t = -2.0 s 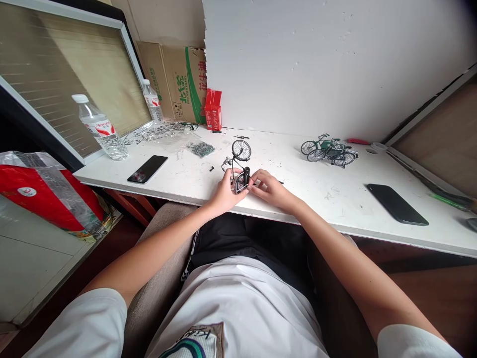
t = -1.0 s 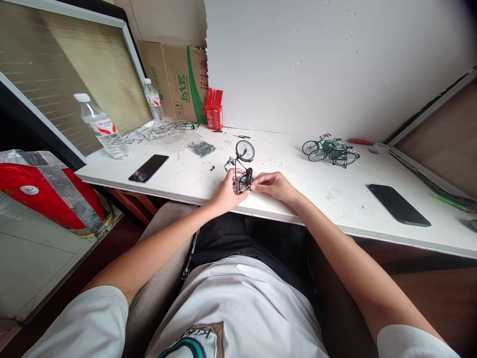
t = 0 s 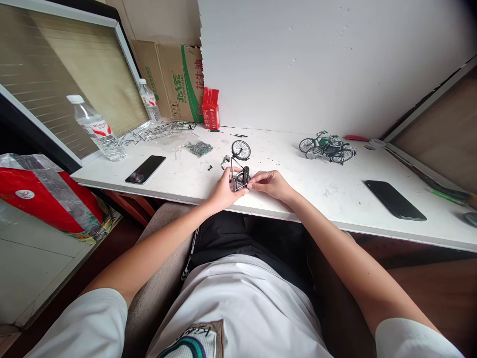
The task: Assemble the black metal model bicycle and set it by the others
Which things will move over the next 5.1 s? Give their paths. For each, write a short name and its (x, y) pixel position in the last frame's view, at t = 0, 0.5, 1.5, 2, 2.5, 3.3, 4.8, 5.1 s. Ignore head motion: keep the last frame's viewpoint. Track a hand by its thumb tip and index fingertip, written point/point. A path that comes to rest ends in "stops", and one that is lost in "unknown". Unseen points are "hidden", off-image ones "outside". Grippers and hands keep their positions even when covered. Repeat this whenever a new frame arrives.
black metal model bicycle: (238, 167) (235, 166) (235, 166) (235, 169) (234, 167) (231, 161) (235, 161) (235, 161)
left hand: (249, 193)/(240, 173) (249, 183)/(236, 169) (247, 184)/(236, 169) (247, 182)/(236, 169) (249, 186)/(235, 167) (251, 184)/(234, 165) (250, 182)/(238, 166) (251, 183)/(238, 167)
right hand: (249, 186)/(249, 186) (247, 177)/(248, 180) (252, 173)/(251, 174) (253, 172)/(252, 174) (254, 173)/(255, 174) (247, 177)/(249, 178) stops

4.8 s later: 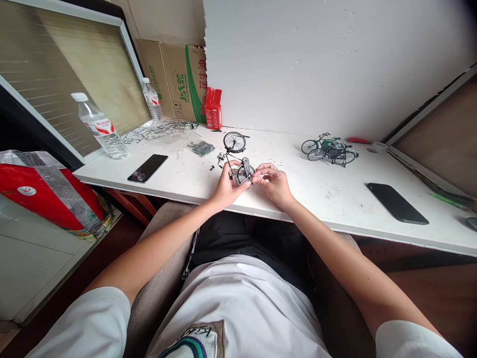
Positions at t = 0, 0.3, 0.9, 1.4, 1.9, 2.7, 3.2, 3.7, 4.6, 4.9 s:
black metal model bicycle: (238, 161) (238, 161) (238, 161) (238, 162) (238, 161) (239, 162) (239, 162) (239, 163) (237, 171) (236, 171)
right hand: (250, 179)/(253, 177) (250, 179)/(253, 177) (251, 178)/(253, 177) (250, 177)/(252, 177) (250, 178)/(253, 178) (250, 182)/(253, 180) (250, 182)/(253, 180) (252, 181)/(256, 179) (261, 168)/(258, 173) (269, 172)/(274, 173)

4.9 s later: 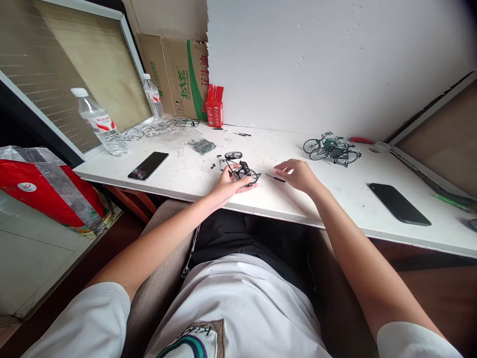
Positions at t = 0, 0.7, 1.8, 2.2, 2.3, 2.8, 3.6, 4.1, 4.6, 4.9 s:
small black screwdriver: (275, 178) (281, 166) (268, 165) (267, 166) (267, 166) (266, 168) (263, 167) (263, 168) (262, 175) (263, 168)
right hand: (271, 171)/(275, 172) (279, 165)/(280, 166) (267, 164)/(266, 165) (266, 165)/(266, 166) (266, 165)/(266, 166) (264, 168)/(263, 168) (261, 171)/(260, 160) (264, 167)/(261, 164) (262, 173)/(256, 175) (267, 165)/(263, 165)

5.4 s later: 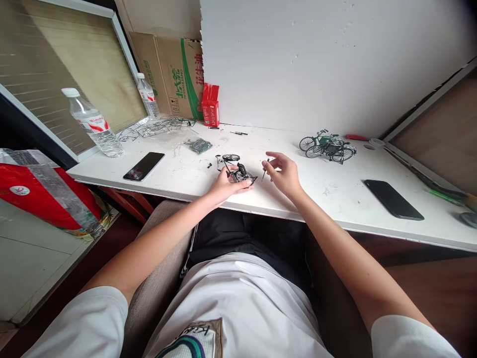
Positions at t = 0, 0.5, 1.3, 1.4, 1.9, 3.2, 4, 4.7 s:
black metal model bicycle: (235, 170) (235, 170) (231, 161) (228, 160) (221, 159) (218, 153) (230, 165) (228, 164)
small black screwdriver: (265, 170) (270, 172) (274, 172) (275, 172) hidden hidden (280, 177) (280, 177)
left hand: (251, 181)/(237, 169) (251, 182)/(237, 170) (248, 181)/(234, 165) (244, 179)/(230, 162) (231, 180)/(223, 160) (227, 176)/(219, 156) (242, 186)/(233, 167) (240, 186)/(229, 165)
right hand: (263, 162)/(263, 157) (265, 173)/(263, 171) (268, 172)/(267, 172) (269, 173)/(268, 173) (270, 171)/(268, 171) (258, 156)/(256, 160) (247, 173)/(245, 175) (243, 176)/(244, 178)

